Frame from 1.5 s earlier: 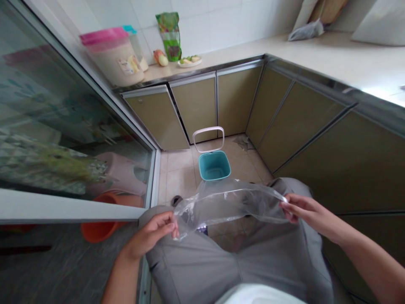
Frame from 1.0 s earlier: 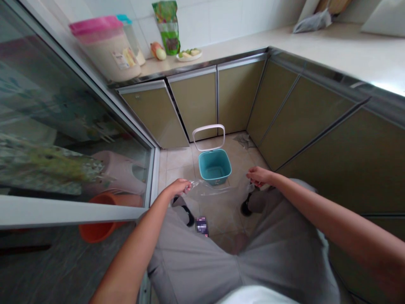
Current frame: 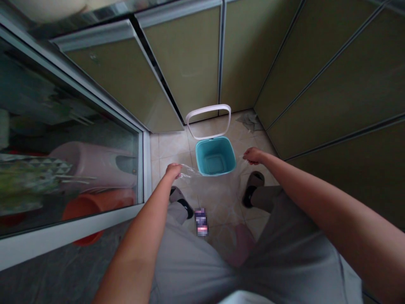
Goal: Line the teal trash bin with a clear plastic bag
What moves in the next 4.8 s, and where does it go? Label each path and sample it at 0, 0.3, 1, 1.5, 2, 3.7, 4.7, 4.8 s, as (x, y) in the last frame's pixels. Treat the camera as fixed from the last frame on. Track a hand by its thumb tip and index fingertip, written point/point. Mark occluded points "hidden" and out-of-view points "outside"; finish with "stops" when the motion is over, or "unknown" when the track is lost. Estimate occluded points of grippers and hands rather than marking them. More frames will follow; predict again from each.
white hinged bin rim: (209, 122) (209, 122) (209, 122) (208, 143) (213, 159) (213, 159) (215, 156) (214, 155)
left hand: (182, 166)/(182, 167) (185, 182)/(183, 179) (192, 165)/(191, 158) (202, 187)/(204, 183) (201, 188)/(203, 187) (100, 112)/(142, 140) (191, 172)/(185, 166) (191, 172)/(185, 165)
right hand: (243, 159)/(244, 160) (244, 166)/(246, 165) (234, 113)/(237, 101) (229, 141)/(227, 138) (239, 173)/(235, 163) (294, 72)/(263, 122) (222, 169)/(224, 172) unknown

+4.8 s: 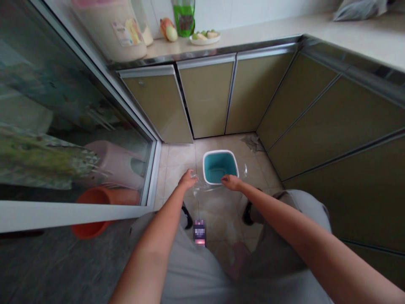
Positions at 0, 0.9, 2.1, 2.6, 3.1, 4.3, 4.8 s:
clear plastic bag: (219, 192) (219, 192) (217, 187) (217, 193) (226, 210) outside (254, 193)
white hinged bin rim: (220, 164) (215, 153) (217, 137) stops
left hand: (197, 178)/(193, 171) (189, 184)/(192, 174) (198, 177)/(193, 170) (200, 181)/(196, 183) (199, 187)/(193, 192) unknown

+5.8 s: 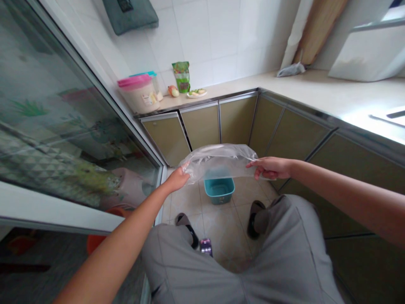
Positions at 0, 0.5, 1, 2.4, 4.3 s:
clear plastic bag: (219, 162) (220, 169) (224, 174) (223, 175) (218, 177)
left hand: (189, 177)/(192, 166) (190, 184)/(193, 165) (202, 183)/(198, 170) (194, 165)/(197, 164) (202, 178)/(204, 177)
right hand: (250, 164)/(246, 168) (248, 159)/(247, 165) (245, 155)/(248, 158) (213, 191)/(211, 178) unknown

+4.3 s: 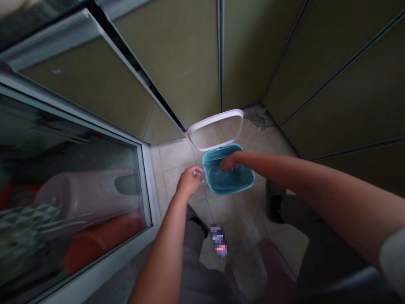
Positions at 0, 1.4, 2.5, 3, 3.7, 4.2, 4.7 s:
left hand: (200, 176)/(203, 173) (204, 188)/(206, 188) (203, 201)/(204, 202) (199, 190)/(200, 187) (201, 166)/(202, 165) (199, 158)/(199, 162) (203, 155)/(201, 158)

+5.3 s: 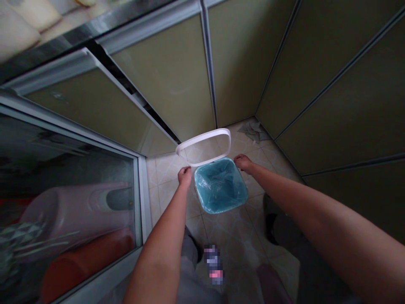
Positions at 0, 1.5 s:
right hand: (233, 160)/(233, 160) (224, 192)/(217, 181)

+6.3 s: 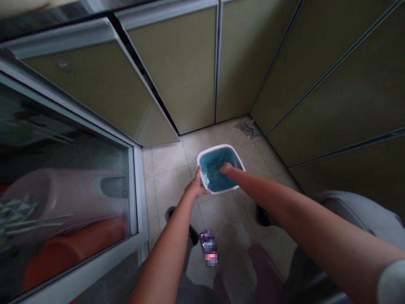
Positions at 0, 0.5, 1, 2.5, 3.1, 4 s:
clear plastic bag: hidden hidden (224, 174) (224, 174) (224, 174) (214, 171)

